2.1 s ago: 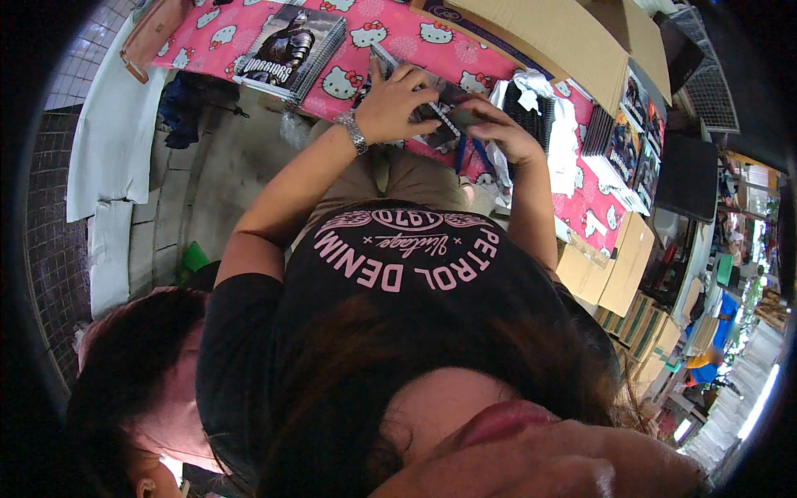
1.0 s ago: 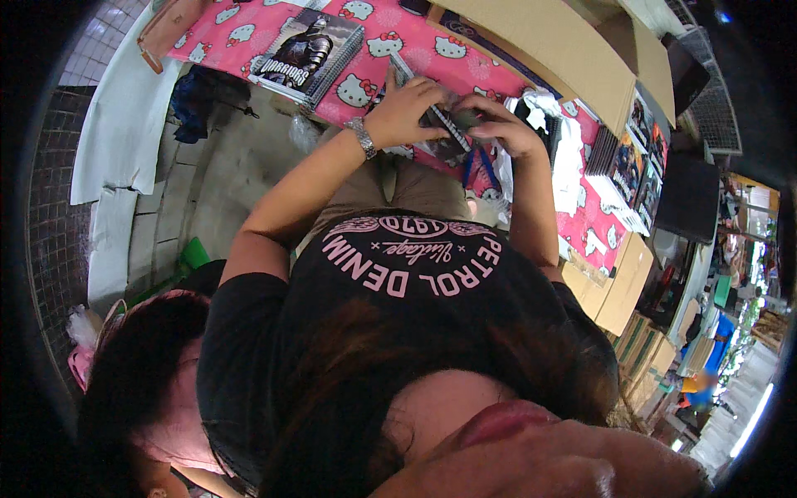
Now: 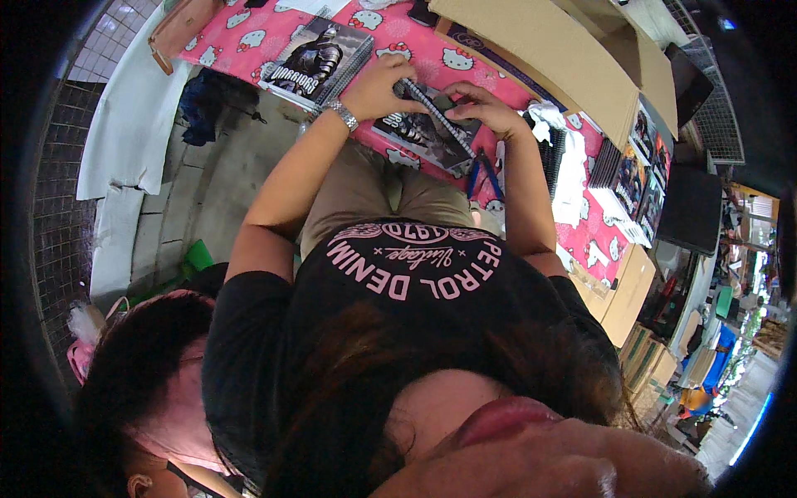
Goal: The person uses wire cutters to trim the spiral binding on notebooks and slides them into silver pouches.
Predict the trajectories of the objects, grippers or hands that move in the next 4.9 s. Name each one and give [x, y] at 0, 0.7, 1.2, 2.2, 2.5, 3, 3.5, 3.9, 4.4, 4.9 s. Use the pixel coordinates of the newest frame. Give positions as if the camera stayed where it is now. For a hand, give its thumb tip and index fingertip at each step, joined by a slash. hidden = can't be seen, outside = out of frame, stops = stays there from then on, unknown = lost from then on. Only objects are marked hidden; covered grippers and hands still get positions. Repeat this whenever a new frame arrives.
Warriors knight notebook: [436, 118] [444, 120] [448, 117] [449, 106] [450, 103] [352, 44] [334, 56] [324, 59] stops
Warriors knight notebook: [417, 134] [417, 134] [417, 134] [417, 134] [417, 134] [417, 134] [417, 134] [417, 134] [417, 134] [438, 127]
blue-handled wire cutters: [483, 173] [483, 173] [483, 173] [433, 140] [420, 122] [487, 165] [481, 175] stops
dark green rubber pad: [453, 110] [446, 96] [474, 100] [562, 172] stops
left hand: [420, 111]/[413, 83] [423, 106]/[416, 86] [418, 99]/[414, 84] [418, 100]/[417, 93] [405, 103]/[411, 90] [379, 12]/outside [326, 45]/[331, 27] [304, 67]/[301, 46] [425, 80]/[431, 71] [442, 102]/[451, 97]
right hand: [461, 113]/[441, 95] [463, 102]/[439, 84] [475, 106]/[471, 96] [433, 154]/[447, 120] [420, 139]/[426, 113] [480, 168]/[492, 155] [530, 158]/[542, 154] [523, 153]/[532, 150] [544, 137]/[541, 136] [506, 140]/[508, 135]

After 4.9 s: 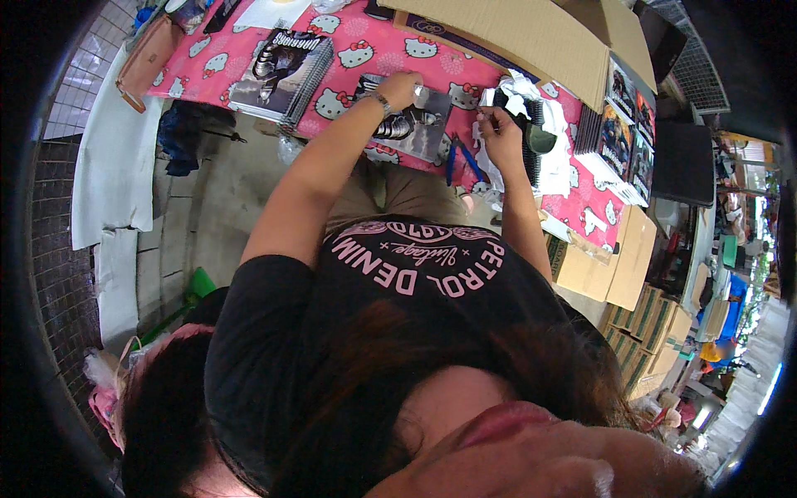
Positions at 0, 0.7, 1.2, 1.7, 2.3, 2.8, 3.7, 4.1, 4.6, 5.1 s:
dark green rubber pad: [540, 139] [540, 139] [540, 139] [540, 139] [540, 139] [540, 139] [469, 122] [479, 114] [458, 113] [464, 111]
black spiral coil: [486, 118] [471, 119] [470, 123] [469, 123] [465, 122] [465, 119] [449, 130] [453, 127] [441, 123] [434, 118]
left hand: [411, 91]/[419, 84] [415, 112]/[422, 99] [439, 119]/[432, 103] [441, 118]/[435, 106] [438, 120]/[434, 107] [444, 127]/[451, 110] [433, 130]/[424, 104] [436, 130]/[426, 105] [433, 129]/[428, 106] [432, 128]/[424, 101]
right hand: [480, 117]/[481, 112] [467, 124]/[464, 109] [458, 136]/[455, 121] [459, 127]/[459, 103] [461, 126]/[450, 106] [459, 128]/[462, 103] [483, 127]/[459, 109] [481, 114]/[457, 103] [480, 113]/[455, 99] [474, 114]/[448, 101]

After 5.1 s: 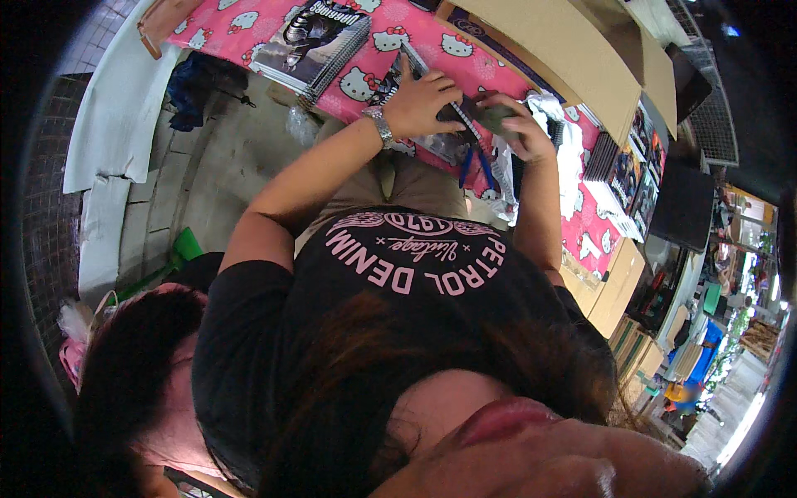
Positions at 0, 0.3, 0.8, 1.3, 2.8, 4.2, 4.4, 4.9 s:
Warriors knight notebook: [438, 97] [440, 97] [447, 102] [451, 105] [453, 93] [315, 40] stops
blue-handled wire cutters: [476, 163] [476, 163] [476, 163] [476, 163] [419, 107] [474, 155] stops
dark green rubber pad: [496, 118] [481, 107] [478, 106] [488, 100] [559, 162] stops
black spiral coil: [463, 118] [457, 107] [457, 110] [453, 102] [456, 77] hidden hidden hidden
left hand: [458, 128]/[455, 99] [450, 117]/[445, 82] [448, 119]/[442, 84] [433, 93]/[429, 71] [409, 84]/[412, 75] [268, 49]/[263, 39] [267, 50]/[263, 41] [445, 82]/[452, 75]
right hand: [504, 123]/[480, 105] [503, 115]/[480, 96] [489, 116]/[469, 97] [479, 102]/[461, 85] [418, 126]/[432, 87] [518, 134]/[528, 132] [515, 128]/[525, 128] [566, 131]/[568, 126]

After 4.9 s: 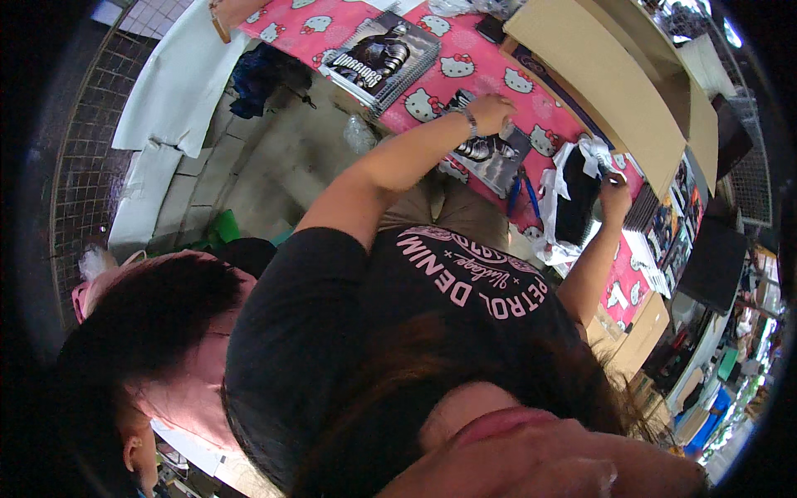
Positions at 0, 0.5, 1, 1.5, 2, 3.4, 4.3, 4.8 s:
dark green rubber pad: [600, 210] [600, 210] [600, 210] [600, 210] [606, 208] [529, 167] [524, 141] [525, 129]
black spiral coil: [608, 174] [568, 172] [537, 172] [539, 165] hidden [514, 173] [509, 155] [500, 139]
left hand: [504, 118]/[511, 112] [506, 127]/[521, 122] [513, 161]/[509, 145] [517, 168]/[528, 155] [516, 169]/[522, 159] [502, 175]/[503, 149] [496, 154]/[494, 117] [486, 135]/[484, 101]
right hand: [611, 181]/[613, 176] [567, 181]/[566, 163] [535, 173]/[535, 160] [535, 172]/[541, 157] [595, 191]/[609, 197] [540, 180]/[535, 165] [529, 159]/[515, 134] [527, 147]/[512, 121]

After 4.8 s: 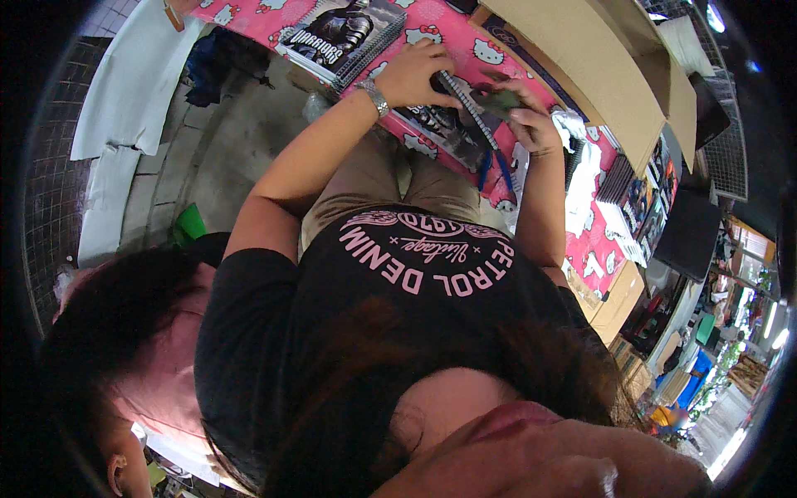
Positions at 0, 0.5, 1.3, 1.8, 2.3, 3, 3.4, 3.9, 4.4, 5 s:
Warriors knight notebook: [463, 105] [461, 102] [474, 99] [481, 93] [484, 87] [361, 29] [347, 28] stops
Warriors knight notebook: [436, 126] [436, 126] [436, 126] [436, 126] [436, 126] [436, 126] [436, 126] [436, 126] [461, 112] [466, 116]
blue-handled wire cutters: [494, 167] [494, 167] [493, 162] [454, 119] [447, 125] [499, 179] stops
dark green rubber pad: [501, 101] [486, 91] [577, 184] stops
black spiral coil: [470, 110] [462, 98] [477, 75] [481, 78] [481, 74] hidden hidden hidden hidden hidden
black spiral coil: hidden hidden hidden hidden hidden hidden hidden hidden [540, 149] [515, 153]
left hand: [454, 105]/[450, 69] [440, 85]/[437, 62] [439, 76]/[437, 67] [442, 88]/[447, 75] [431, 81]/[437, 66] [367, 12]/outside [325, 27]/[330, 3] [393, 14]/outside [475, 96]/[485, 89] [486, 134]/[484, 118]
right hand: [499, 117]/[483, 90] [502, 99]/[481, 72] [492, 163]/[509, 152] [450, 140]/[473, 104] [459, 131]/[449, 112] [553, 157]/[560, 154] [546, 155]/[554, 154] [585, 152]/[577, 145] [536, 146]/[535, 135] [508, 152]/[514, 142]

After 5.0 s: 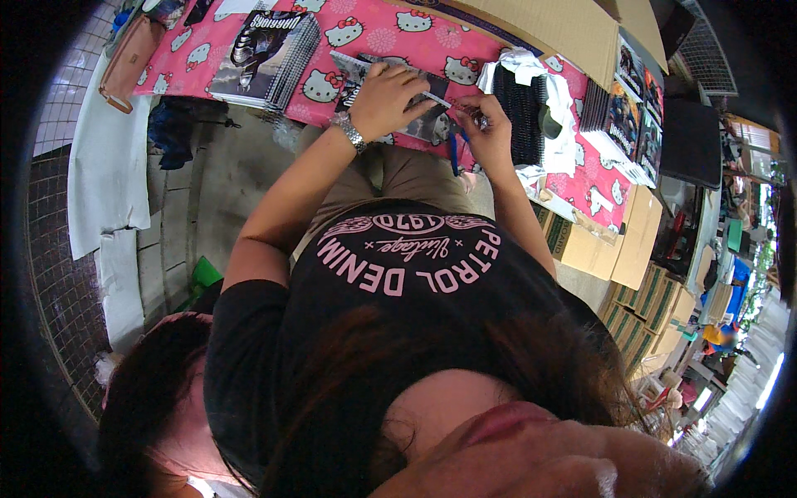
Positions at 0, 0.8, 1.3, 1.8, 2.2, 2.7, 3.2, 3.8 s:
dark green rubber pad: [549, 124] [549, 124] [549, 117] [456, 102] [449, 101] [455, 99] [435, 85] [420, 74]
black spiral coil: [468, 113] [461, 114] [455, 114] [447, 122] [440, 115] [429, 109] [419, 95] [408, 89]
left hand: [430, 105]/[423, 89] [439, 111]/[446, 96] [430, 106]/[422, 86] [428, 121]/[418, 97] [430, 120]/[419, 92] [431, 122]/[418, 85] [413, 105]/[396, 70] [398, 95]/[381, 66]
right hand: [461, 115]/[463, 103] [458, 113]/[462, 96] [532, 116]/[545, 116] [483, 110]/[455, 94] [480, 110]/[451, 91] [469, 112]/[441, 91] [443, 95]/[422, 74] [428, 83]/[403, 66]

